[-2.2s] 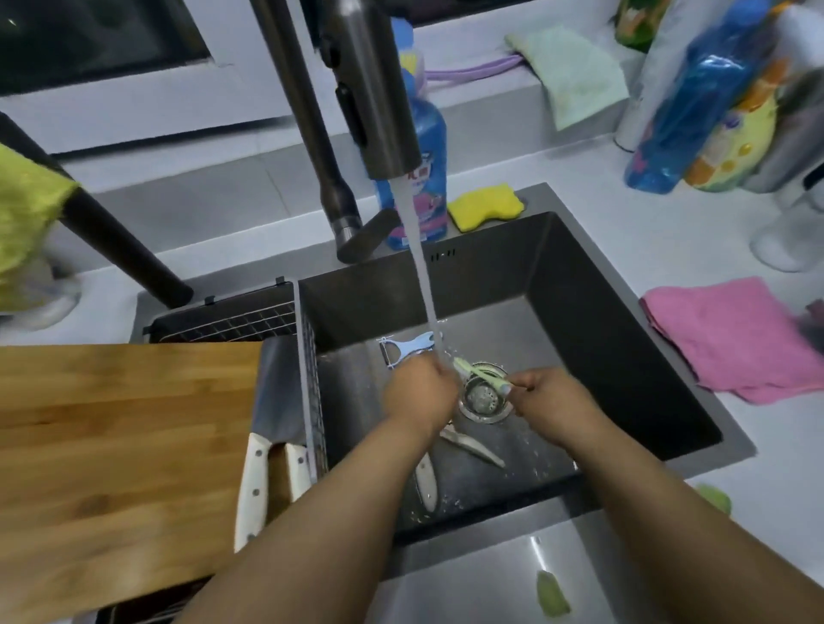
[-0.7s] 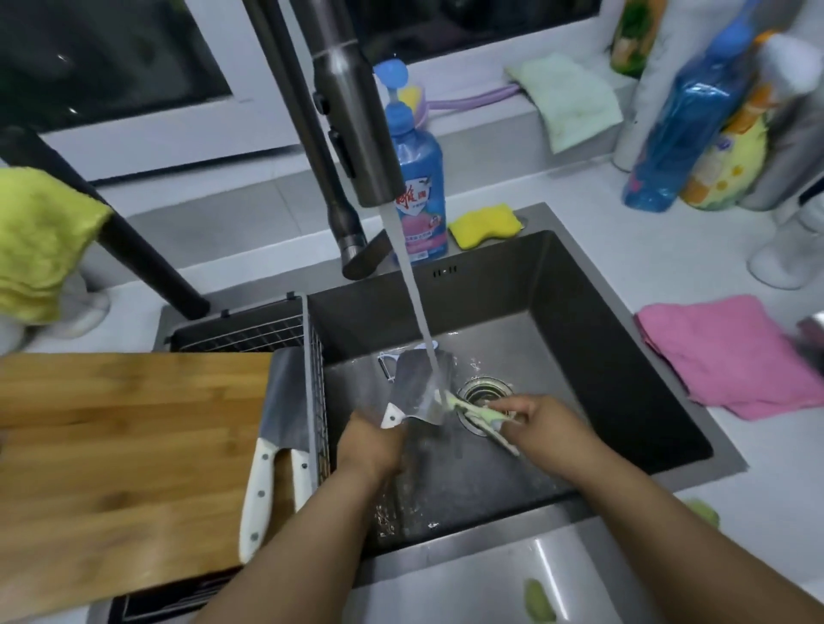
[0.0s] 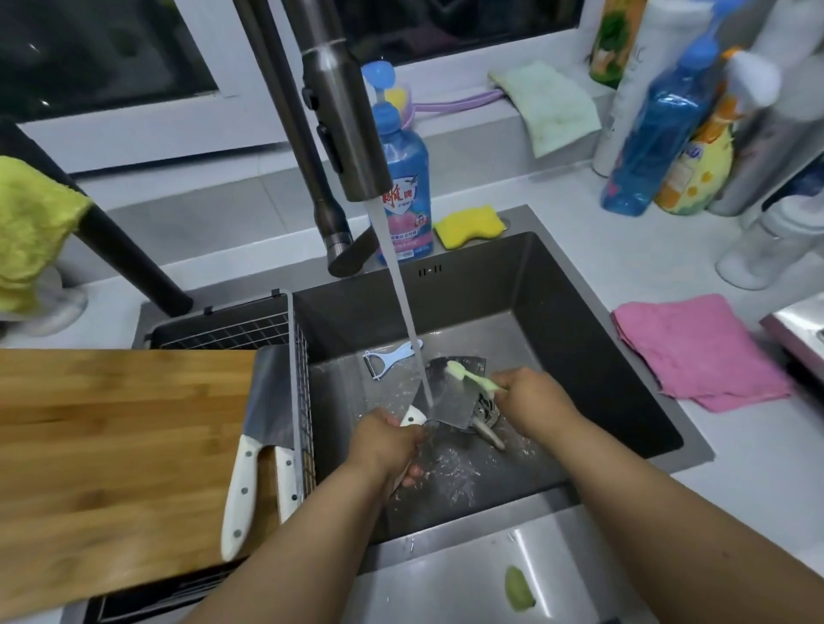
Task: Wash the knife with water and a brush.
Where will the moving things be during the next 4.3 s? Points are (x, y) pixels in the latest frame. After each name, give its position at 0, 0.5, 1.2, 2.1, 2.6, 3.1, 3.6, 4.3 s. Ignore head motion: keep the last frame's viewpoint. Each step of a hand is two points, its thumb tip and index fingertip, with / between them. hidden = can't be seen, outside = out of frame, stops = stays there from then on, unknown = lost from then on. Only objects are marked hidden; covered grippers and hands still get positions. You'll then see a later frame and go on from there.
light green toothbrush: (489, 385) (485, 383) (506, 373) (483, 387) (474, 390) (473, 399) (498, 394) (457, 412)
left hand: (421, 433)/(401, 427) (422, 426)/(403, 425) (425, 423)/(431, 435) (432, 429)/(445, 441) (449, 454)/(441, 446) (433, 445)/(433, 439) (427, 452)/(424, 447) (434, 459)/(422, 443)
right hand: (496, 398)/(482, 401) (493, 388)/(477, 390) (503, 374)/(498, 362) (484, 394)/(474, 379) (475, 399)/(466, 380) (473, 409)/(460, 392) (498, 401)/(482, 395) (456, 417)/(446, 406)

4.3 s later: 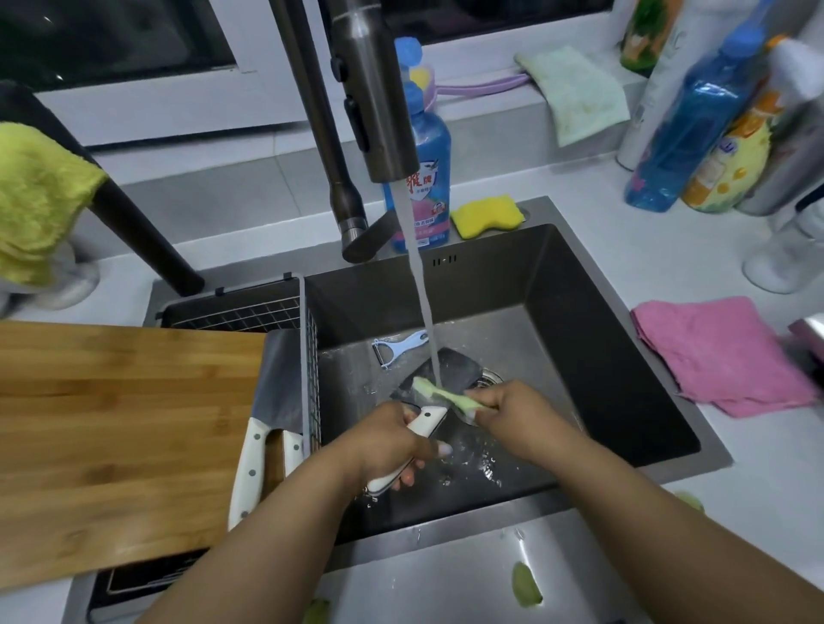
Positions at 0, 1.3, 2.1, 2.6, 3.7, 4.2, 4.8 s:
light green toothbrush: (469, 405) (473, 390) (470, 413) (464, 406) (429, 392) (437, 398) (505, 388)
small white-handled cleaver: (433, 407) (408, 391) (379, 399) (369, 385) (200, 393) (254, 405) (261, 405)
left hand: (444, 452)/(432, 435) (400, 412)/(402, 413) (383, 420)/(377, 415) (371, 411)/(368, 407) (193, 423)/(190, 414) (244, 428)/(244, 423) (374, 378)/(380, 385)
right hand: (467, 410)/(457, 399) (471, 398)/(461, 384) (472, 416)/(463, 404) (465, 411)/(456, 400) (434, 399)/(428, 396) (438, 403)/(434, 399) (509, 393)/(500, 391)

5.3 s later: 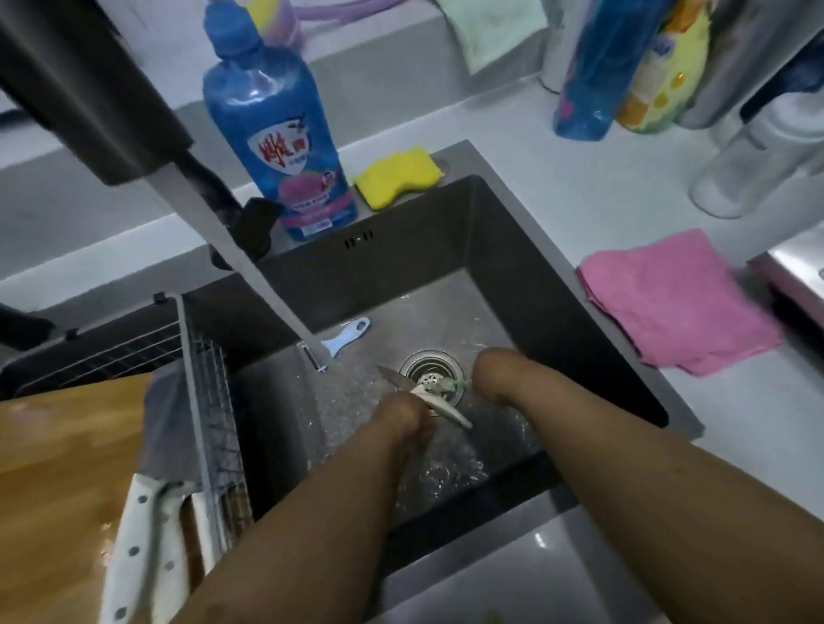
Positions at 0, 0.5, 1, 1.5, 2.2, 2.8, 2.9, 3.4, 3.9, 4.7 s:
light green toothbrush: (457, 385) (445, 404) (437, 442) (419, 453) (431, 435) (435, 437) (420, 449) (450, 409) (434, 404) (370, 418)
white-handled paring knife: (425, 395) (406, 412) (378, 436) (360, 442) (367, 425) (370, 429) (368, 426) (375, 417) (330, 416) (110, 472)
left hand: (420, 418)/(434, 414) (416, 413)/(433, 410) (371, 467)/(371, 469) (352, 472)/(342, 466) (334, 451)/(353, 474) (331, 457)/(356, 477) (330, 454)/(355, 473) (347, 445)/(346, 459) (301, 447)/(293, 424) (51, 500)/(70, 546)
right hand: (486, 391)/(484, 385) (473, 409)/(473, 411) (446, 456)/(421, 428) (423, 471)/(406, 444) (433, 456)/(419, 420) (439, 450)/(418, 421) (428, 461)/(406, 432) (455, 425)/(441, 394) (442, 425)/(427, 396) (378, 434)/(368, 423)

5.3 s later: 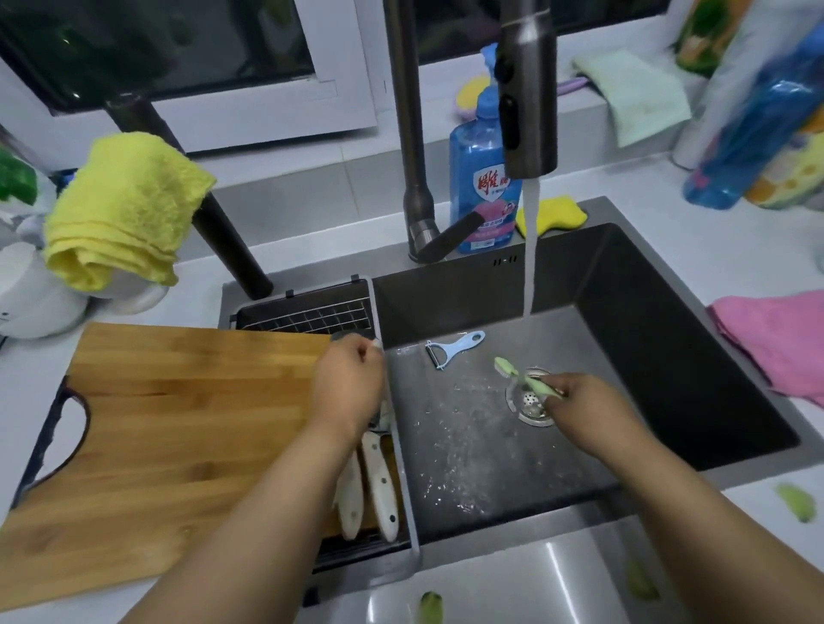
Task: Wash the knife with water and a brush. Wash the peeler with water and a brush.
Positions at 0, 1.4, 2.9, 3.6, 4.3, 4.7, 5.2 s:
light green toothbrush: (538, 387) (512, 374) (588, 405) (578, 406) (566, 408) (596, 389) (586, 401)
light blue peeler: (455, 347) (467, 374) (516, 389) (517, 396) (513, 387) (510, 382) (508, 396)
left hand: (375, 338)/(382, 359) (460, 367)/(464, 372) (506, 382)/(519, 379) (480, 365)/(522, 377) (484, 373)/(519, 373) (519, 372)/(523, 374) (519, 406)/(528, 393)
right hand: (544, 398)/(532, 394) (531, 378)/(512, 375) (606, 416)/(577, 388) (596, 406)/(561, 380) (591, 422)/(554, 392) (611, 397)/(585, 378) (602, 410)/(577, 388)

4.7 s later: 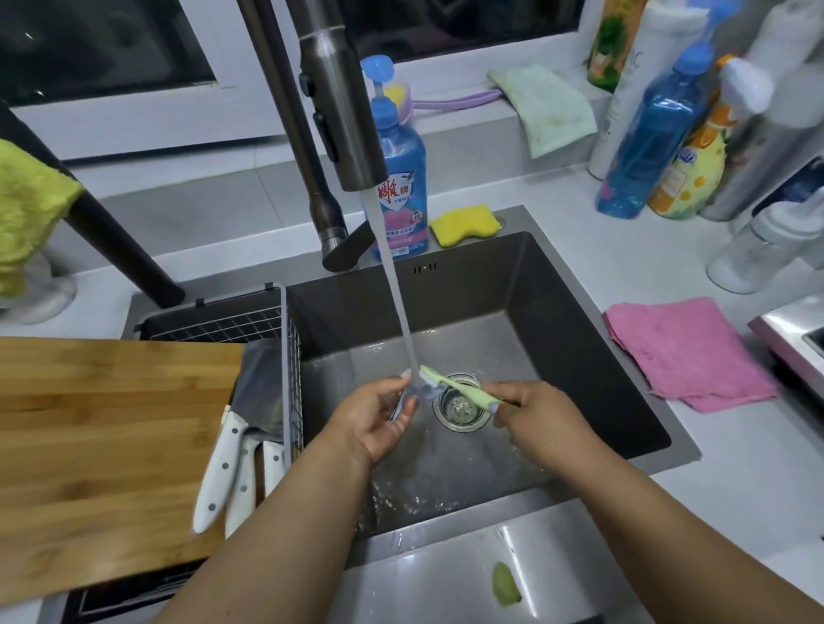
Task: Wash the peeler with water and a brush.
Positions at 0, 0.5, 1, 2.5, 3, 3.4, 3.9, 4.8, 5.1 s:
light green toothbrush: (479, 396) (473, 409) (449, 412) (477, 384) (437, 410) (447, 416) (468, 396) (388, 405) (404, 402)
light blue peeler: (415, 390) (414, 404) (415, 395) (407, 389) (408, 385) (406, 378) (398, 389) (221, 404) (226, 384)
left hand: (414, 380)/(415, 382) (416, 415)/(423, 402) (393, 393)/(407, 392) (380, 387)/(395, 383) (374, 374)/(406, 375) (371, 367)/(401, 373) (380, 379)/(394, 382) (180, 410)/(189, 403) (194, 396)/(206, 381)
right hand: (492, 404)/(471, 386) (485, 417)/(467, 395) (470, 423)/(449, 394) (488, 395)/(471, 368) (452, 425)/(433, 389) (466, 419)/(441, 391) (479, 406)/(462, 383) (402, 408)/(392, 388) (419, 406)/(408, 391)

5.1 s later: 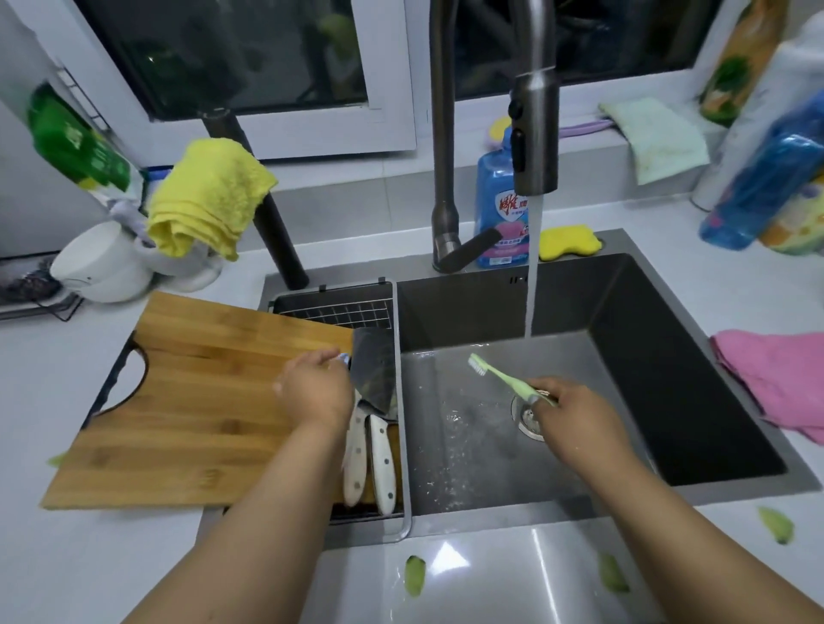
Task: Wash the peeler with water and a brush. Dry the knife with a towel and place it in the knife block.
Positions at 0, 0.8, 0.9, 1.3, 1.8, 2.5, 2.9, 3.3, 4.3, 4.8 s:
light green toothbrush: (521, 389) (578, 367) (576, 358) (572, 335) (699, 272) (706, 285) stops
light blue peeler: (344, 359) (323, 385) stops
yellow towel: (209, 197) (209, 197) (209, 197) (209, 197) (209, 197) (209, 197) (209, 197) (223, 199) (453, 324) (471, 357)
dark faucet lever: (469, 251) (469, 251) (469, 251) (482, 238) (474, 246) stops
left hand: (332, 361)/(339, 351) (508, 322)/(509, 316) (500, 288)/(505, 286) (502, 251)/(510, 244) (550, 327)/(557, 319) (512, 337)/(510, 331) (388, 264)/(340, 285) (220, 182)/(221, 216) (333, 353)/(328, 368) (363, 409)/(339, 423)
right hand: (534, 395)/(520, 382) (592, 383)/(580, 364) (589, 370)/(583, 357) (594, 343)/(577, 321) (721, 294)/(717, 280) (548, 345)/(550, 339) (472, 352)/(476, 328) (399, 342)/(401, 327) (493, 297)/(446, 280) (522, 333)/(464, 317)

